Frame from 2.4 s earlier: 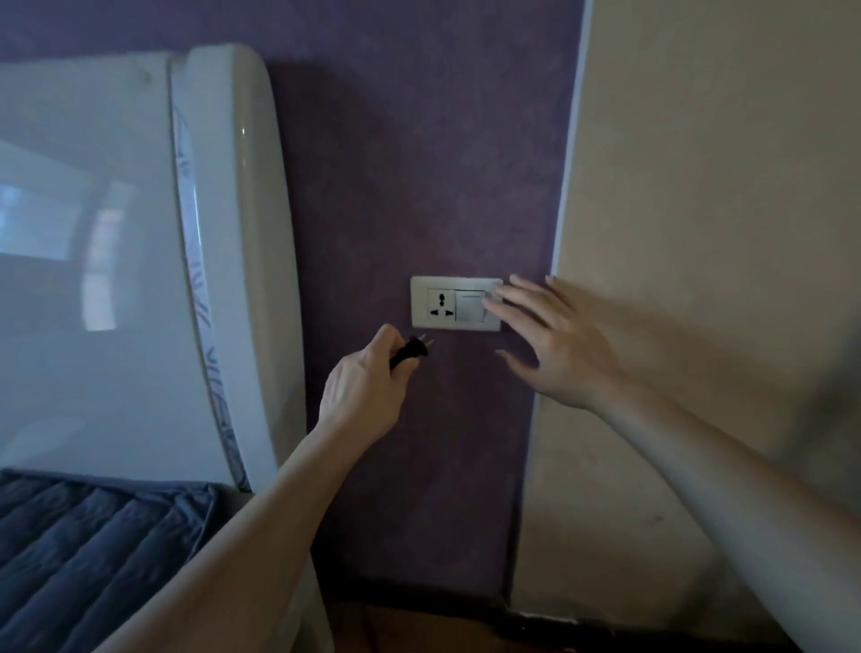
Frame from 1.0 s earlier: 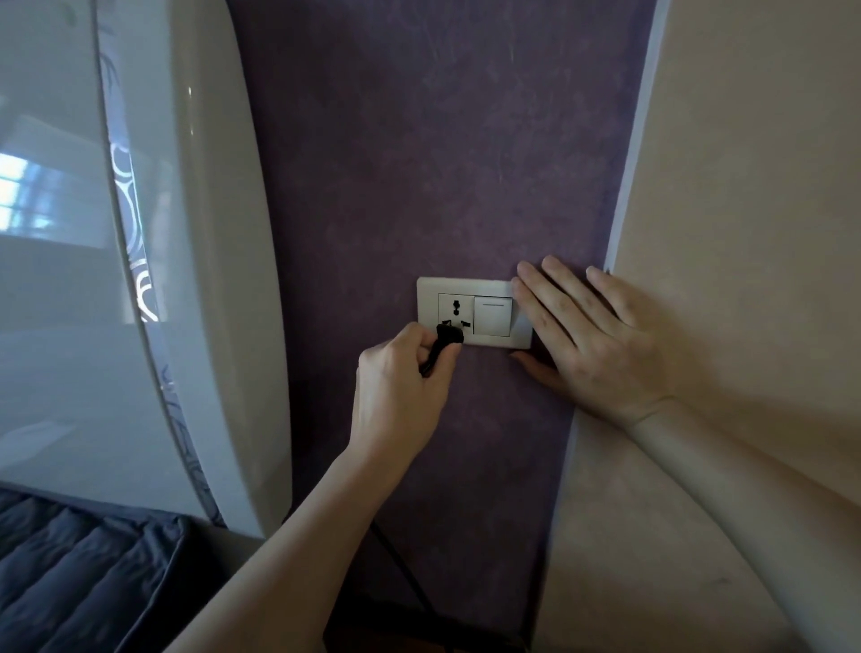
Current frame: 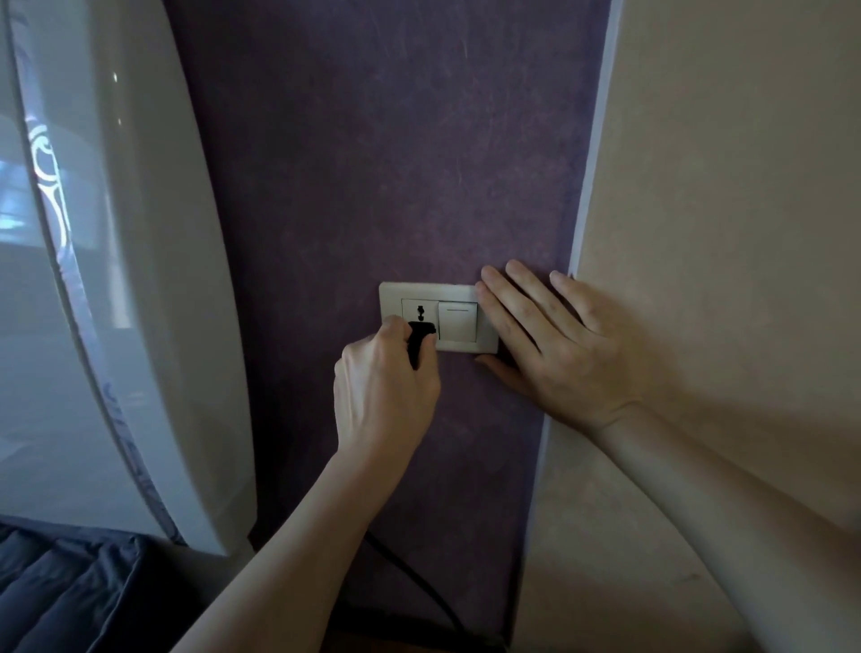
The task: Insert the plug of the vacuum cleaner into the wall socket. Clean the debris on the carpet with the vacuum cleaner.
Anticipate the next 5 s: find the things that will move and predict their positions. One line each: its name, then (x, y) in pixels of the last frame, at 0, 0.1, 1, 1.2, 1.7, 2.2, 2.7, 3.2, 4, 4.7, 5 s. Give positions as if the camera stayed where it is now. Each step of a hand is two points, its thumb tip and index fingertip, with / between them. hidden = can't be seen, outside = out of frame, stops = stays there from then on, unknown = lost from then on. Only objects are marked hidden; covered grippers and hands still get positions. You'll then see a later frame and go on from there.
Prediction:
left hand: (429, 329)/(411, 346) (427, 329)/(410, 346) (456, 99)/(415, 47) unknown
right hand: (485, 338)/(494, 275) (486, 337)/(495, 276) (569, 138)/(559, 124) unknown

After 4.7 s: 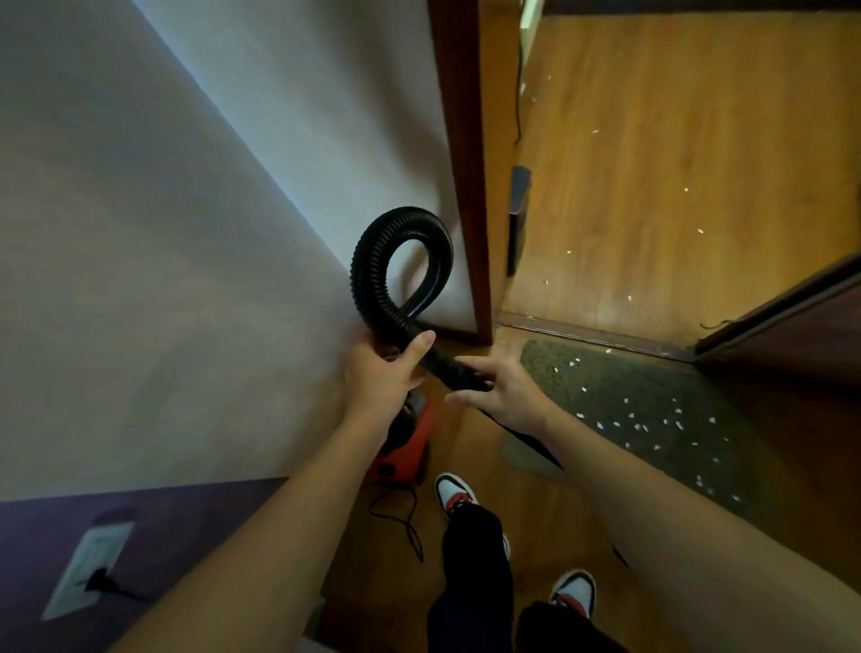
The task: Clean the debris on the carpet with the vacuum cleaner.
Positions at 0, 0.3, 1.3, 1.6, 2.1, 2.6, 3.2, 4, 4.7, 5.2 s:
black vacuum cleaner wand with hose and floor nozzle: (518, 424) (618, 482) (671, 537) (626, 523) (543, 528) (496, 539) (490, 512) stops
left hand: (430, 339)/(409, 327) (524, 457)/(493, 456) (564, 615)/(520, 624) (532, 622)/(496, 640) (501, 614)/(494, 620) (461, 630)/(452, 652) (450, 598)/(444, 611) (405, 538)/(403, 511) (409, 528)/(403, 490) (407, 533)/(402, 492)
right hand: (452, 399)/(445, 374) (541, 465)/(531, 438) (616, 537)/(660, 525) (578, 520)/(618, 523) (511, 548)/(519, 545) (467, 561)/(475, 554) (461, 530)/(476, 517) (459, 531)/(483, 510) stops

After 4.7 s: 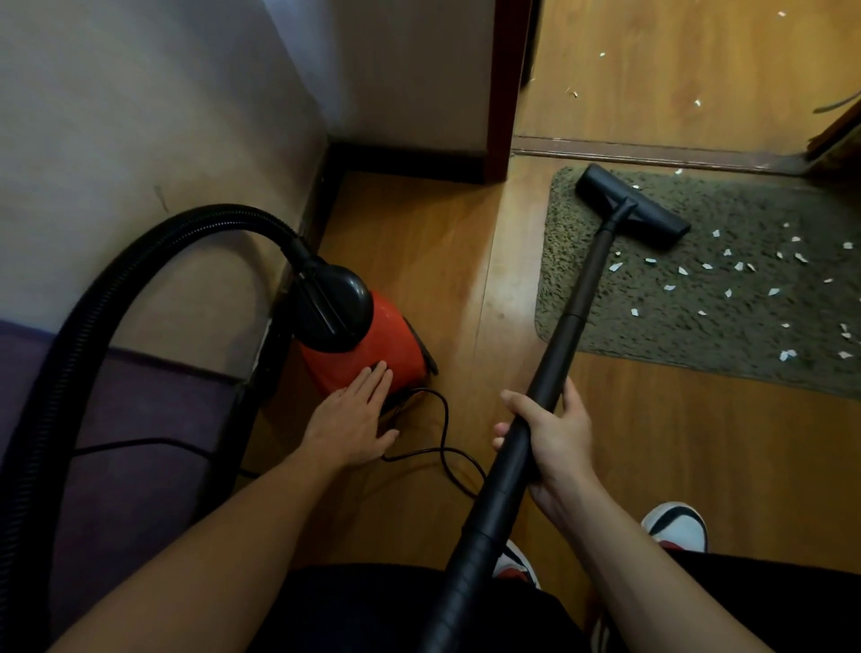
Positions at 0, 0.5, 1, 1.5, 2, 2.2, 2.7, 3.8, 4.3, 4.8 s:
black vacuum cleaner wand with hose and floor nozzle: (552, 374) (554, 371) (568, 393) (605, 427) (652, 412) (646, 436) (661, 425) (658, 344) (601, 417) (596, 432)
left hand: (402, 426)/(387, 365) (400, 437)/(384, 368) (507, 423)/(469, 345) (582, 601)/(553, 545) (615, 629)/(590, 602) outside/(557, 621) (652, 571)/(617, 544) (669, 446)/(646, 442) (583, 562)/(555, 519) (588, 578)/(577, 577)
right hand: (498, 398)/(550, 362) (501, 404)/(551, 367) (512, 430)/(547, 396) (530, 437)/(564, 412) (549, 424)/(593, 390) (553, 450)/(596, 409) (586, 461)/(612, 419) (598, 377)/(615, 347) (530, 457)/(566, 406) (528, 457)/(564, 417)

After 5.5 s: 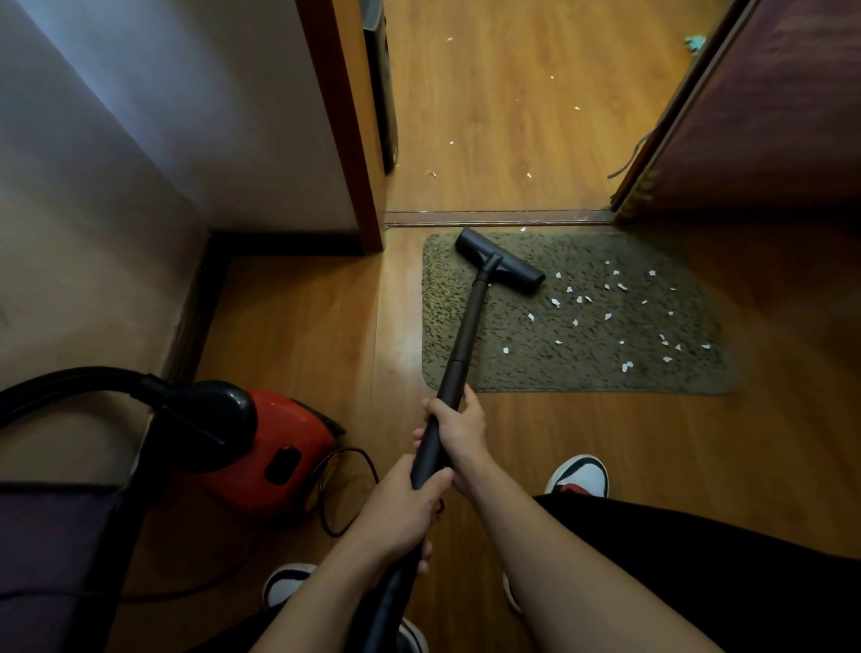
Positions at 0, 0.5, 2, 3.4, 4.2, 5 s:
black vacuum cleaner wand with hose and floor nozzle: (453, 380) (452, 376) (452, 347) (426, 434) (513, 319) (470, 345)
left hand: (447, 463)/(443, 464) (448, 445)/(443, 449) (455, 413)/(453, 421) (409, 545)/(407, 558) (510, 375)/(505, 389) (462, 414)/(459, 424)
right hand: (423, 409)/(443, 387) (427, 395)/(446, 387) (429, 370)/(435, 365) (392, 458)/(398, 452) (486, 336)/(495, 339) (444, 367)/(447, 367)

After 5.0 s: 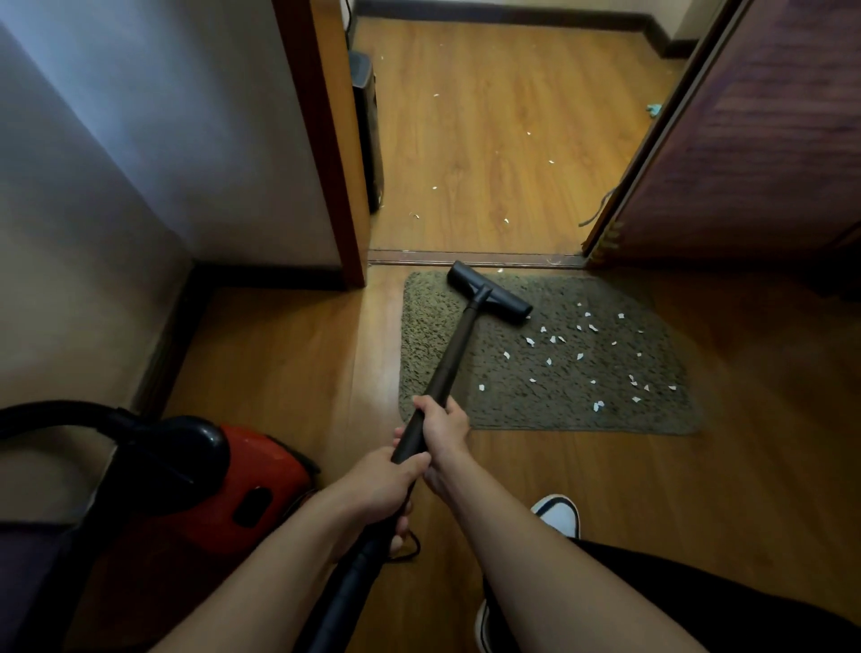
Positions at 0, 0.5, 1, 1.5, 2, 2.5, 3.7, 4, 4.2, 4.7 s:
black vacuum cleaner wand with hose and floor nozzle: (440, 384) (397, 474) (422, 413) (450, 355) (447, 368) (404, 450) (463, 527) (499, 504) (508, 495) (417, 533)
left hand: (428, 452)/(426, 462) (371, 587)/(367, 602) (407, 497)/(403, 507) (448, 410)/(447, 424) (442, 431)/(439, 440) (380, 551)/(379, 561) outside (475, 618)/(463, 605) (483, 606)/(474, 604) outside
right hand: (416, 404)/(419, 404) (365, 494)/(371, 488) (396, 437)/(399, 434) (427, 371)/(433, 373) (424, 388)/(427, 389) (371, 470)/(380, 463) (418, 544)/(430, 534) (462, 515)/(472, 506) (469, 507)/(481, 498) (368, 539)/(382, 527)

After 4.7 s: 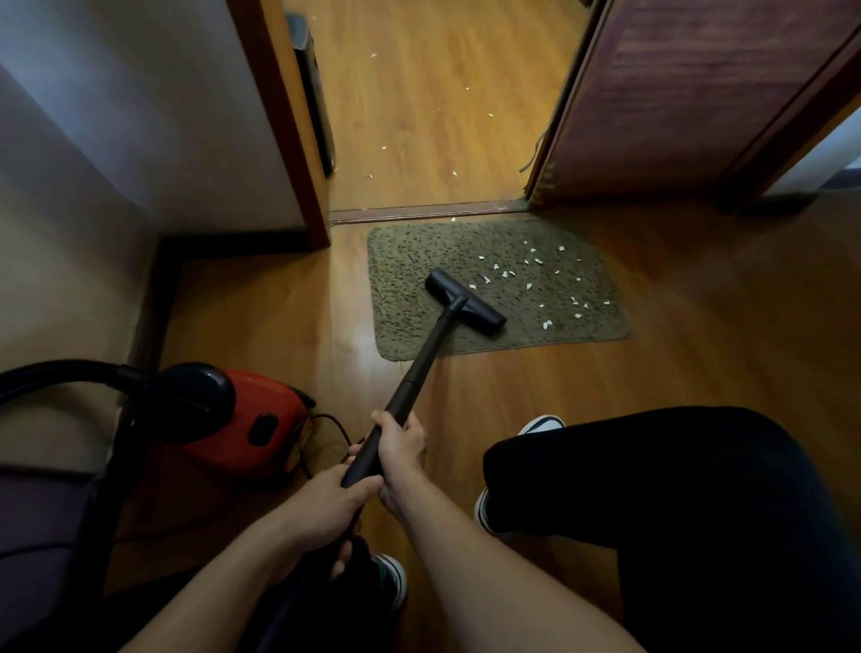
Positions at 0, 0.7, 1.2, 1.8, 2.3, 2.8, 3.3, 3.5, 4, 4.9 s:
black vacuum cleaner wand with hose and floor nozzle: (404, 399) (399, 393) (446, 339) (447, 354) (394, 397) (420, 367) (458, 308) (475, 295) (475, 318) (416, 391)
left hand: (382, 476)/(376, 479) (380, 462)/(376, 461) (442, 391)/(437, 399) (436, 413)/(426, 416) (372, 471)/(365, 474) (406, 429)/(400, 439) (454, 353)/(445, 359) (471, 335)/(466, 340) (468, 368)/(460, 377) (397, 463)/(384, 442)
right hand: (366, 412)/(376, 408) (367, 414)/(382, 403) (421, 355)/(425, 355) (420, 371)/(426, 368) (361, 413)/(369, 411) (394, 383)/(398, 386) (436, 325)/(441, 329) (451, 312)/(455, 316) (450, 338)/(454, 342) (390, 410)/(395, 411)

